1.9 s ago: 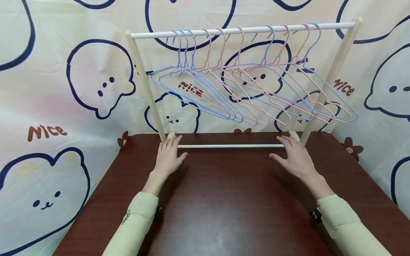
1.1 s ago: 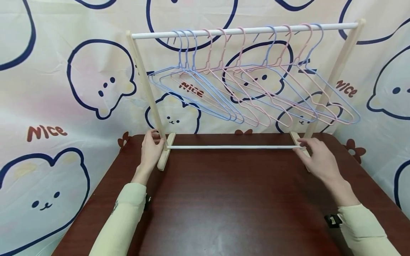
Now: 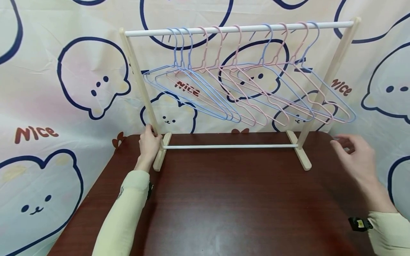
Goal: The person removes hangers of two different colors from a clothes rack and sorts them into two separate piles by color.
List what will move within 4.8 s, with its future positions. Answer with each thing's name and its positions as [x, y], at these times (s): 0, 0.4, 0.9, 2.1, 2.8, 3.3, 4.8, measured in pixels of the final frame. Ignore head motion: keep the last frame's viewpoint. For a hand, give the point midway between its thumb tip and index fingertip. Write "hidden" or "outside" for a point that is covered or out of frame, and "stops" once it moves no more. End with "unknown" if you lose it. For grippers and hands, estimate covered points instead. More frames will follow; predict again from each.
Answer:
blue wire hanger: [309, 87] [309, 87] [309, 87] [308, 87] [323, 83] [346, 89] [307, 153]
right hand: [331, 139] [348, 127] [342, 117] [344, 115] [364, 114] [383, 127] [352, 179]

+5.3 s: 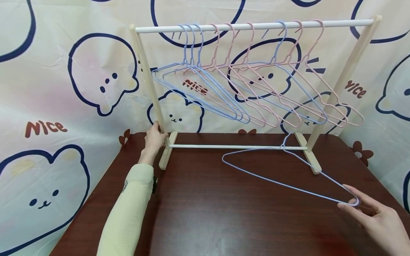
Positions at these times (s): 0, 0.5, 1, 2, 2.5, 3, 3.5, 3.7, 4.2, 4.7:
blue wire hanger: [287, 169] [281, 178] [280, 187] stops
right hand: [339, 192] [333, 197] [330, 208] [334, 197] [340, 170] [350, 142] [351, 126] [351, 122] [343, 113] [344, 116]

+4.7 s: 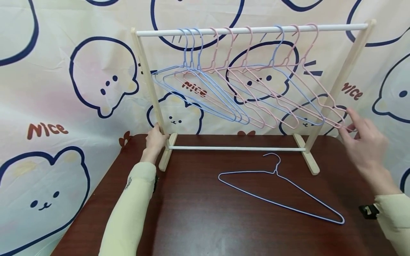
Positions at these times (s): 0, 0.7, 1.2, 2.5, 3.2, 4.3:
pink notched wire hanger: [305, 89] [322, 88] [320, 110] [262, 158] [239, 172] [207, 188]
right hand: [341, 117] [354, 124] [352, 144] [300, 180] [271, 195] [240, 202]

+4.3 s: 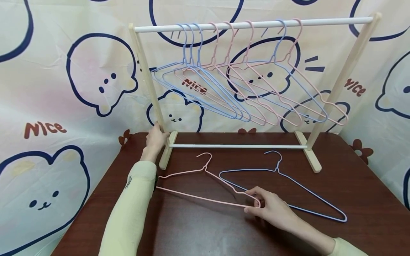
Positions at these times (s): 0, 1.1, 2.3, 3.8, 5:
right hand: [241, 201] [246, 205] [280, 155] [328, 118] [328, 108]

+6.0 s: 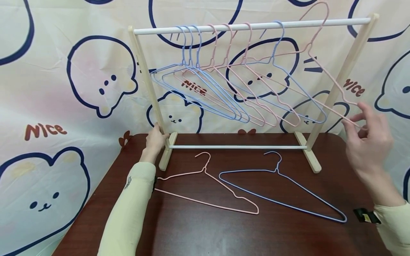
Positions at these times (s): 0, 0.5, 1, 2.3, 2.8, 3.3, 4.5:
pink notched wire hanger: [307, 79] [304, 97] [297, 118] [261, 149] [255, 152] [237, 162] [206, 182]
right hand: [348, 109] [345, 126] [336, 142] [299, 169] [293, 170] [277, 175] [240, 188]

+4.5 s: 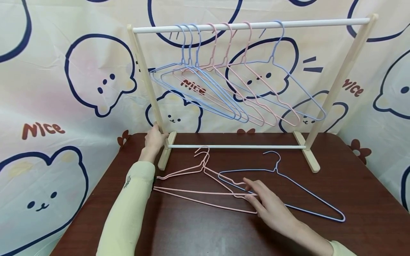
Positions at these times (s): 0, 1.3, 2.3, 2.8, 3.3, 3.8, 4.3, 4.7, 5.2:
blue wire hanger: [276, 84] [276, 84] [276, 84] [276, 84] [276, 84] [273, 84] [282, 78] [292, 75] [298, 87]
right hand: [240, 188] [257, 181] [298, 137] [313, 116] [311, 110] [306, 106] [313, 107] [326, 110] [329, 124]

